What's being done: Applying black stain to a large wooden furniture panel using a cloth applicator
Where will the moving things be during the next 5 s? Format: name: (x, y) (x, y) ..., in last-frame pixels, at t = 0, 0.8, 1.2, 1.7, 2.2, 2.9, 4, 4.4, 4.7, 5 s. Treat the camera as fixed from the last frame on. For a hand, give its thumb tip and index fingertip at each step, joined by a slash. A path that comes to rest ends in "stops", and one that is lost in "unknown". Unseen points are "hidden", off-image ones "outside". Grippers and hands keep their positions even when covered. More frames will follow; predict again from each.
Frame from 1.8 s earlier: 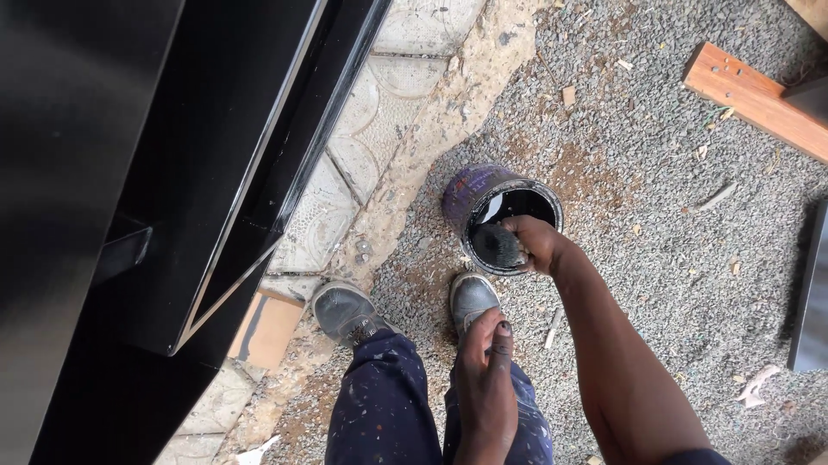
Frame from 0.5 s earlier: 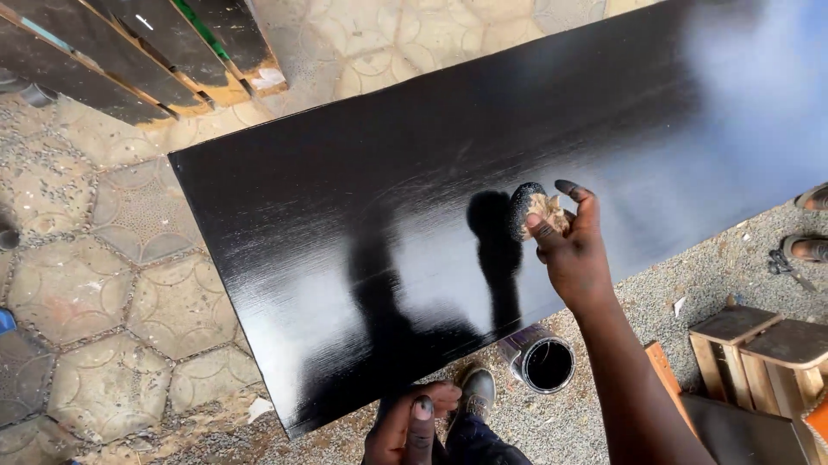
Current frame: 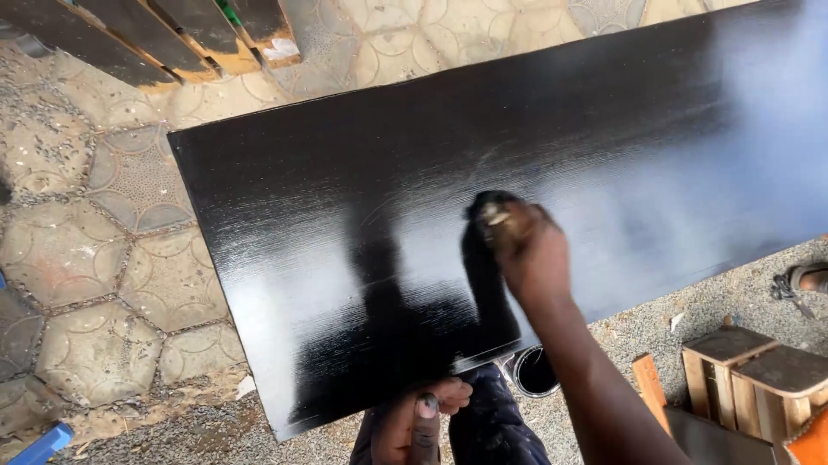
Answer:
stain-soaked cloth applicator pad: (495, 216) (789, 141) (574, 208) (155, 325) (708, 161) (397, 237) (804, 95) (527, 164) (87, 328) (123, 364)
left hand: (426, 399)/(457, 382) (567, 352)/(579, 356) (513, 360)/(539, 357) outside/(300, 462) (552, 298)/(573, 314) (444, 373)/(487, 367) (675, 236)/(681, 252) (509, 306)/(545, 306) outside outside
right hand: (507, 220)/(504, 198) (791, 142)/(791, 141) (582, 206)/(589, 214) (161, 361)/(148, 335) (726, 169)/(719, 155) (395, 240)/(413, 234) (811, 99)/(822, 84) (533, 162)/(549, 171) (104, 329)/(114, 307) (92, 372)/(156, 338)

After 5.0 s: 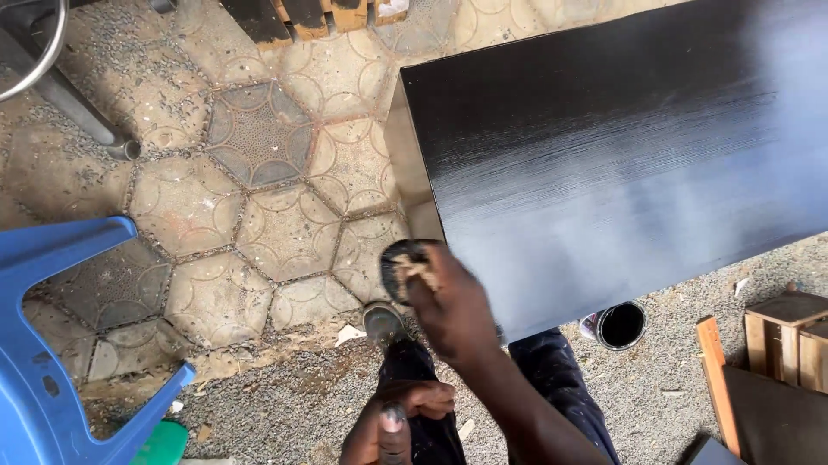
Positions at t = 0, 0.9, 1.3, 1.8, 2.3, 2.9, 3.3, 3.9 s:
stain-soaked cloth applicator pad: (408, 270) (345, 309) (451, 271) (602, 359) (695, 387) (612, 313) (599, 316) (610, 321)
left hand: (435, 432)/(447, 393) (379, 417)/(432, 401) (409, 401)/(442, 388) (595, 418)/(597, 414) (747, 423)/(738, 431) (649, 366)/(627, 361) stops
right hand: (410, 269)/(411, 255) (352, 324)/(349, 294) (462, 267)/(456, 260) (616, 365)/(624, 344) (707, 391)/(692, 381) (613, 316)/(612, 312) (601, 313)/(598, 322) (618, 329)/(620, 325)

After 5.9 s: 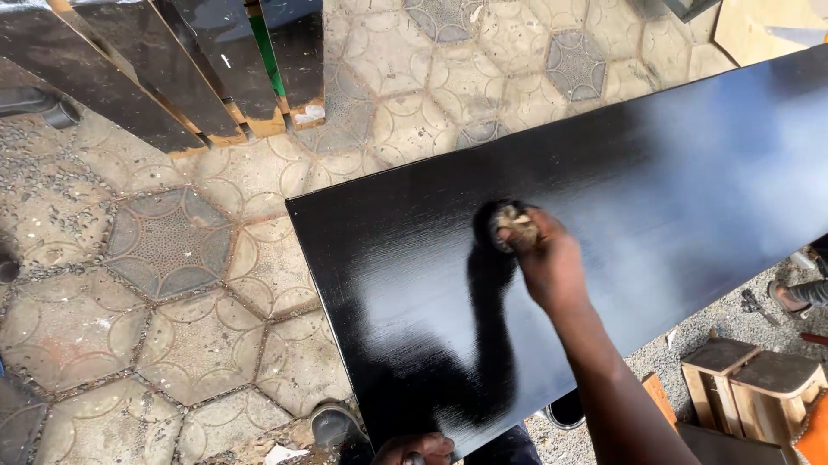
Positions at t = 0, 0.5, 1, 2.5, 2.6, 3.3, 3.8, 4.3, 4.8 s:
stain-soaked cloth applicator pad: (510, 226) (494, 233) (693, 164) (681, 166) (633, 181) (460, 216) (701, 134) (364, 217) (521, 167)
left hand: (424, 451)/(449, 444) (435, 447)/(434, 443) (512, 376)/(530, 376) (628, 257)/(633, 271) (618, 261)/(622, 273) (460, 307)/(488, 311) (650, 213)/(653, 235) (380, 344)/(422, 337) (497, 280)/(517, 288)
right hand: (503, 231)/(511, 224) (507, 234)/(496, 222) (711, 162)/(701, 157) (688, 169)/(699, 159) (638, 177)/(655, 180) (467, 232)/(467, 214) (709, 137)/(716, 124) (361, 218)/(369, 216) (532, 181)/(530, 166)

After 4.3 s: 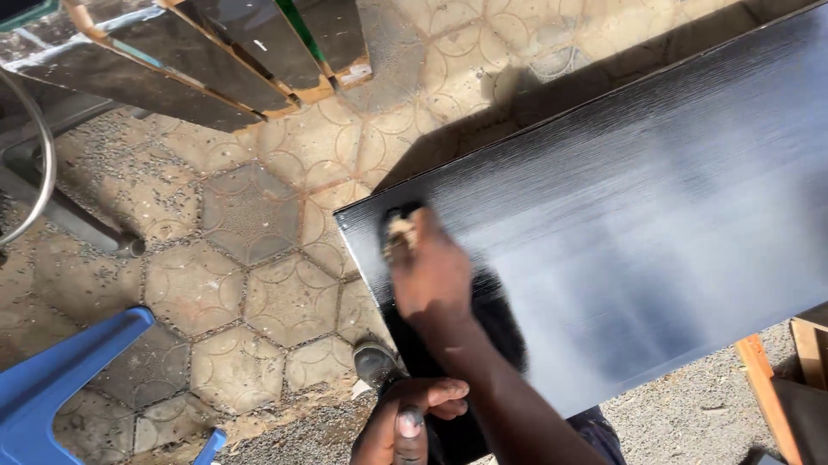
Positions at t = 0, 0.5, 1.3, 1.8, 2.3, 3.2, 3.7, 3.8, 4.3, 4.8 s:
stain-soaked cloth applicator pad: (401, 232) (587, 150) (480, 178) (304, 241) outside outside (656, 369) (645, 359) (611, 347) (640, 358)
left hand: (403, 422)/(452, 393) (534, 344)/(561, 336) (494, 394)/(538, 377) outside outside outside (675, 403)/(668, 405) (668, 397)/(655, 394) (656, 390)/(638, 387) (638, 381)/(618, 371)
right hand: (398, 235)/(406, 229) (599, 169)/(598, 148) (480, 170)/(499, 158) (294, 256)/(296, 227) outside outside (659, 373)/(657, 375) (648, 361)/(643, 358) (614, 347)/(611, 355) (646, 357)/(646, 361)

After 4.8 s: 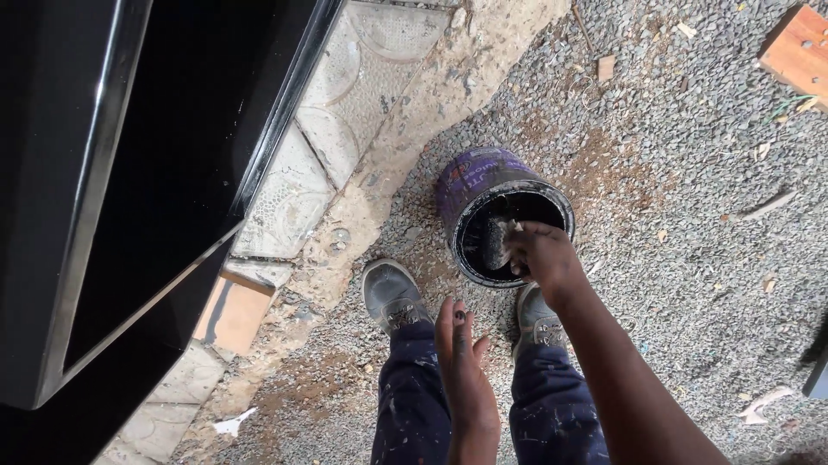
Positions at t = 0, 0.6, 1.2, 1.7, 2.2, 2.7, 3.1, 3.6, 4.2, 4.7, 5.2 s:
stain-soaked cloth applicator pad: (499, 243) (488, 249) (508, 261) (484, 281) (483, 279) (539, 380) (681, 234) hidden hidden hidden hidden
left hand: (459, 320)/(450, 297) (422, 292)/(442, 270) (403, 303)/(448, 278) (404, 306)/(450, 281) (405, 309)/(442, 279) (403, 377)/(456, 336) (390, 234)/(447, 202) unknown
right hand: (514, 232)/(509, 245) (491, 247)/(500, 242) (520, 268)/(524, 267) (502, 270)/(492, 261) (492, 258)/(484, 263) (573, 380)/(546, 380) (754, 139)/(723, 94) unknown

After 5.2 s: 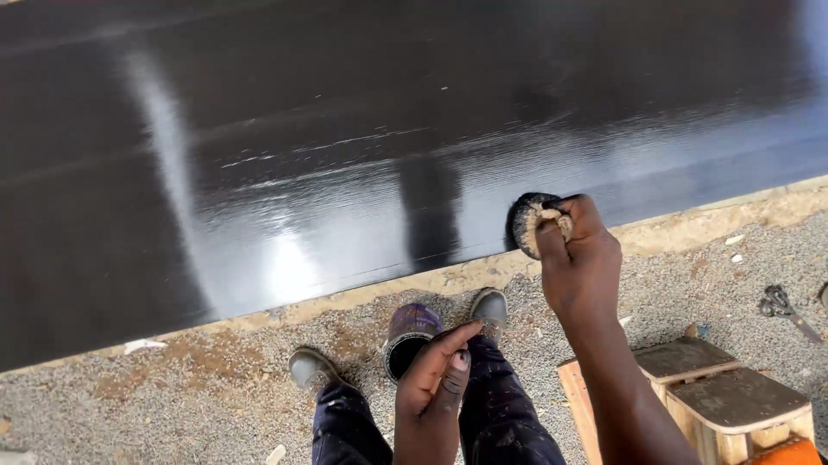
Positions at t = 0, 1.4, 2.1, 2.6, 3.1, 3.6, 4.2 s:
stain-soaked cloth applicator pad: (537, 225) outside (420, 381) (417, 344) (412, 349) (407, 359) (410, 363)
left hand: (462, 356)/(477, 323) outside (337, 416)/(361, 403) (383, 405)/(398, 398) (376, 402)/(391, 395) (369, 396)/(384, 390) (367, 394)/(382, 387)
right hand: (550, 222)/(548, 217) outside/(7, 416) (419, 379)/(423, 385) (419, 345)/(424, 342) (417, 349)/(416, 350) (407, 359)/(404, 363) (418, 369)/(415, 369)

